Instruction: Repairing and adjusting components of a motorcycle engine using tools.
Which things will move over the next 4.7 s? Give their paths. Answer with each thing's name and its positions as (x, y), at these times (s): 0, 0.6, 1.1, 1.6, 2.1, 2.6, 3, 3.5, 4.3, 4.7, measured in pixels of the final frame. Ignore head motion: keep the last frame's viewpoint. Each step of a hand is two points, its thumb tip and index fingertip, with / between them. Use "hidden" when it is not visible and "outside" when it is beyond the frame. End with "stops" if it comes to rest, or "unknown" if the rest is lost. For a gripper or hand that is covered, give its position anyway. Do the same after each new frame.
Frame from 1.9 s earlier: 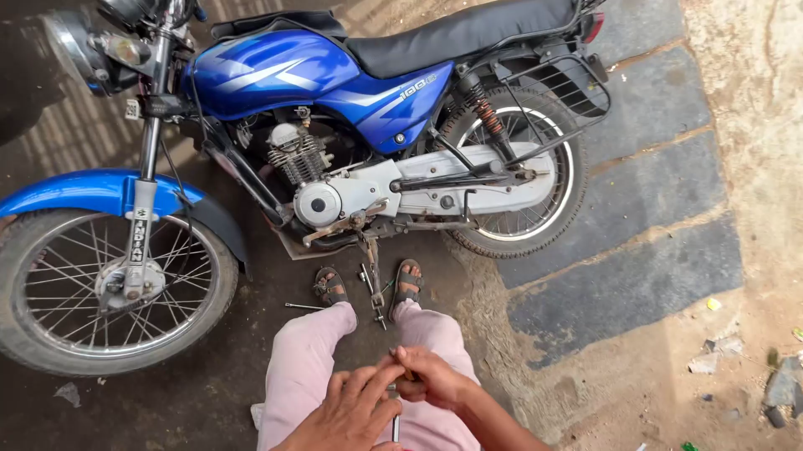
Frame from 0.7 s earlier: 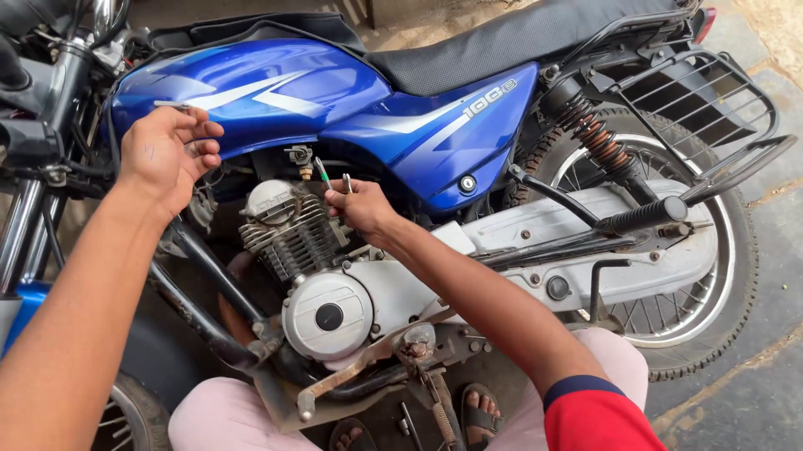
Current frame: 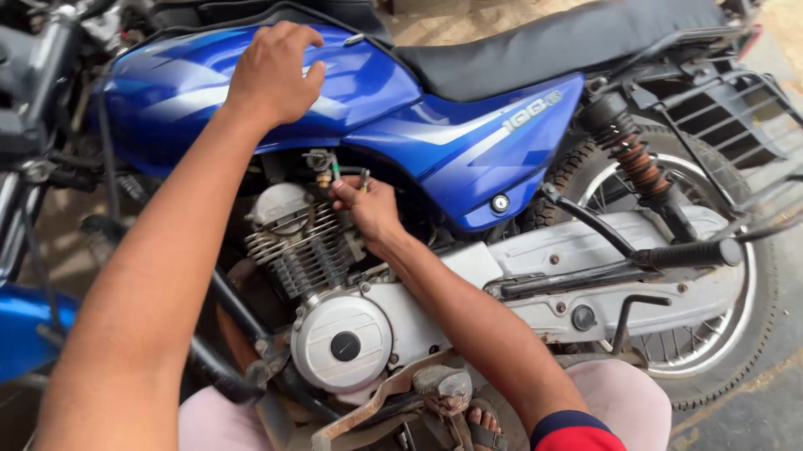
small spanner with yellow grip: (364, 182) (364, 180) (364, 178) (356, 193) (353, 196) (326, 193) (350, 193) (340, 200) hidden hidden
thin metal tool with green band: (335, 169) (335, 167) (334, 169) (329, 179) (332, 186) (335, 176) (334, 188) (334, 184) stops
left hand: (320, 65)/(315, 43) (324, 216)/(310, 117) (334, 206)/(316, 120) (329, 211)/(310, 125) (330, 213)/(313, 127) (323, 204)/(317, 126) (331, 214)/(315, 125) (332, 211)/(315, 126) (328, 208)/(317, 125) (305, 190)/(317, 120)
right hand: (336, 184)/(334, 187) (333, 179)/(333, 183) (334, 179)/(334, 186) (364, 193)/(362, 187) (367, 195)/(361, 190) (329, 199)/(328, 188) (361, 199)/(361, 192) (364, 209)/(356, 200) (358, 206)/(364, 202) (331, 200)/(358, 203)

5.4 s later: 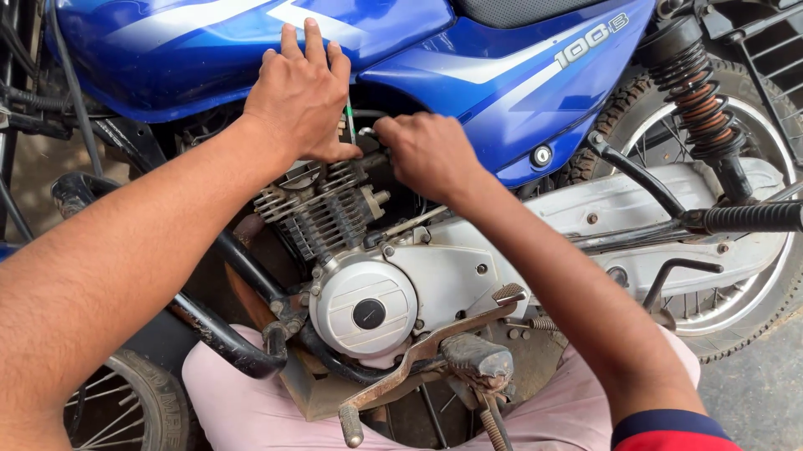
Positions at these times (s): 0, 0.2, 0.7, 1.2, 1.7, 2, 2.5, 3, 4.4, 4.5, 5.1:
small spanner with yellow grip: (369, 132) (363, 138) hidden hidden hidden hidden hidden (361, 146) (372, 148) (372, 143) (331, 132)
left hand: (352, 158)/(323, 44) (354, 159)/(323, 44) (313, 92)/(327, 41) (346, 152)/(331, 45) (353, 162)/(329, 50) (354, 160)/(332, 49) (317, 137)/(335, 47) (336, 151)/(332, 45) (350, 153)/(327, 42) (352, 156)/(331, 43) (314, 154)/(316, 115)
right hand: (398, 143)/(390, 137) (390, 155)/(383, 145) (352, 146)/(361, 156) (390, 151)/(385, 146) (380, 146)/(384, 142) (389, 154)/(389, 148) (350, 152)/(363, 165) (385, 151)/(383, 149) (380, 155)/(382, 150) (375, 144)/(378, 136) (334, 144)/(332, 126)

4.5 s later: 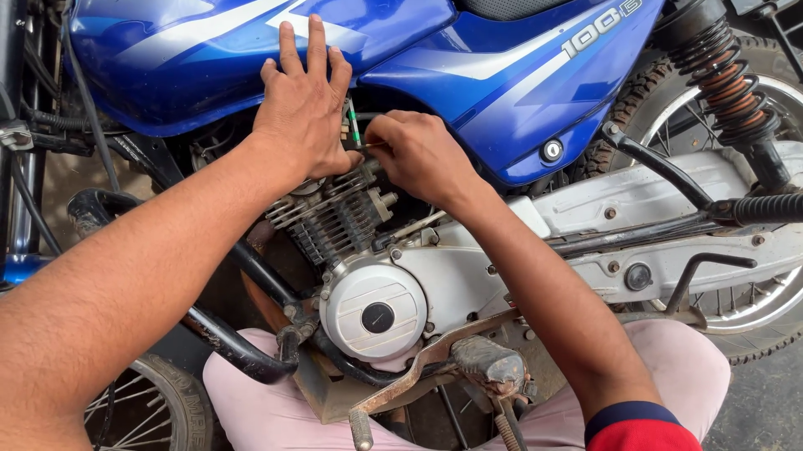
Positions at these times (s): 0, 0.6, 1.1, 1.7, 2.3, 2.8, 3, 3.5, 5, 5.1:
small spanner with yellow grip: (371, 147) (330, 136) (318, 147) (324, 155) (279, 183) (277, 170) hidden hidden hidden hidden
thin metal tool with green band: (354, 127) (348, 109) (348, 122) (355, 122) (317, 131) (323, 121) hidden hidden hidden hidden
left hand: (353, 160)/(330, 48) (313, 159)/(315, 120) (281, 155)/(271, 160) (283, 153)/(288, 149) (261, 204)/(270, 178) (248, 188)/(261, 171) (265, 174)/(262, 152) (281, 167)/(273, 136) unknown
right hand: (374, 148)/(377, 139) (334, 148)/(331, 130) (365, 139)/(363, 136) (357, 141)/(350, 147) (323, 153)/(314, 158) (330, 137)/(325, 142) (330, 135)/(324, 139) (323, 129)/(315, 133) (310, 141)/(323, 146) (312, 142)/(324, 145)

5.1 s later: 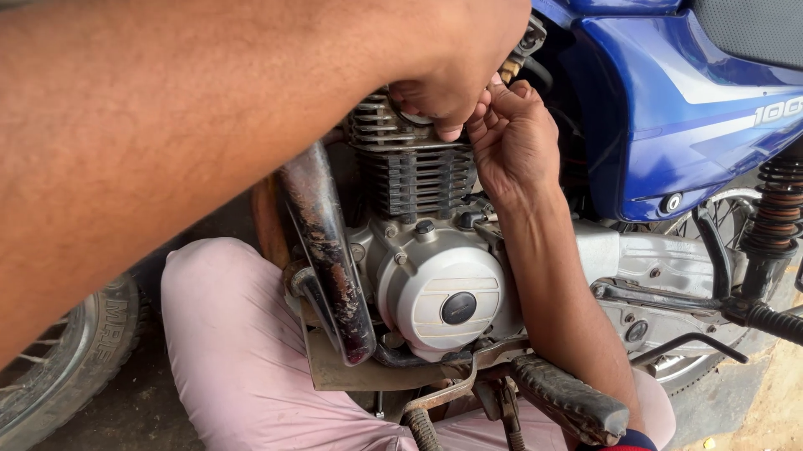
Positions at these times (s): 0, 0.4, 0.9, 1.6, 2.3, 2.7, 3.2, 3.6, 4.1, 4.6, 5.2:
small spanner with yellow grip: hidden hidden (477, 65) (482, 61) (463, 76) (565, 124) (731, 95) (722, 100) (626, 100) (531, 93) (524, 113)
thin metal tool with green band: hidden hidden (504, 62) (514, 60) (526, 81) (534, 97) (538, 83) (540, 73) (543, 60) (524, 67) (485, 65)
right hand: (500, 78)/(518, 94) (515, 75)/(526, 90) (514, 84)/(517, 76) (488, 89)/(525, 88) (561, 82)/(566, 78) (590, 135)/(562, 106) (737, 101)/(718, 85) (736, 101)/(717, 84) (629, 94)/(595, 104) (501, 88)/(494, 96) (466, 92)/(483, 93)

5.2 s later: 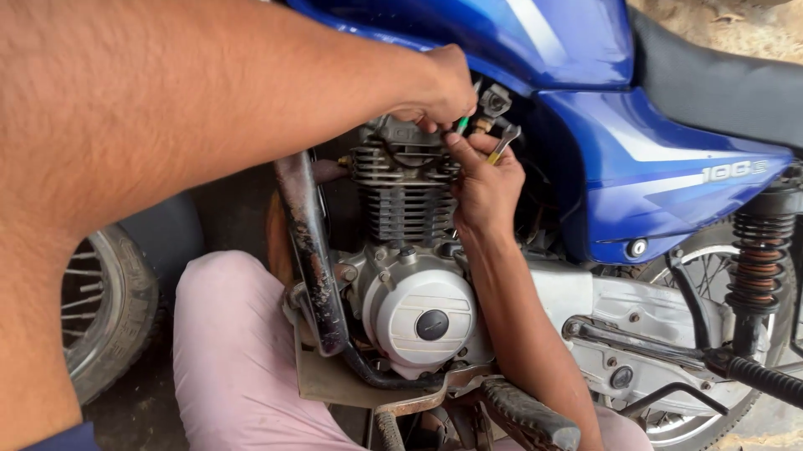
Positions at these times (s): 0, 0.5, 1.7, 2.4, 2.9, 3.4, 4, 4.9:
small spanner with yellow grip: (497, 153) (492, 151) (528, 158) (492, 143) (492, 150) (473, 147) (476, 146) (483, 143)
thin metal tool with green band: (465, 118) (462, 119) (462, 131) (462, 127) (464, 129) (462, 132) stops
right hand: (451, 137)/(465, 138) (453, 134)/(471, 142) (527, 125)/(507, 144) (508, 149)/(508, 139) (504, 164)/(504, 144) (485, 158)/(498, 158) (496, 160)/(491, 147) (497, 136)/(502, 121)

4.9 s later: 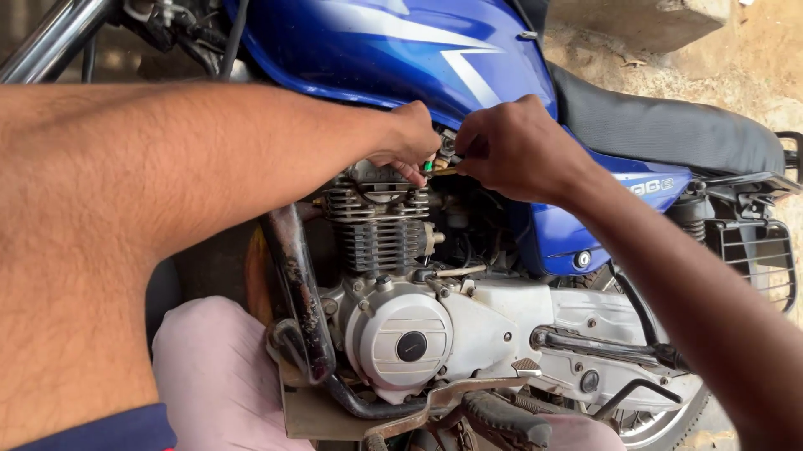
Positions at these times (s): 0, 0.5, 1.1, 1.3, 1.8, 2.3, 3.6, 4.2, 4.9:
thin metal tool with green band: (428, 165) (428, 164) (431, 170) (434, 168) (414, 184) (311, 311) (414, 157) (408, 156) (383, 173)
left hand: (435, 148)/(422, 156) (430, 150)/(429, 164) (434, 157)/(431, 167) (439, 154)/(432, 165) (428, 167)/(424, 179) (304, 300)/(318, 283) (202, 267)/(204, 271) (256, 223)/(264, 184) (298, 199)/(297, 180)
right hand: (459, 163)/(461, 151) (425, 236)/(446, 191) (535, 282)/(530, 273) (600, 410)/(593, 396) outside outside (401, 186)/(436, 86) (394, 185)/(442, 90) (374, 198)/(387, 111)

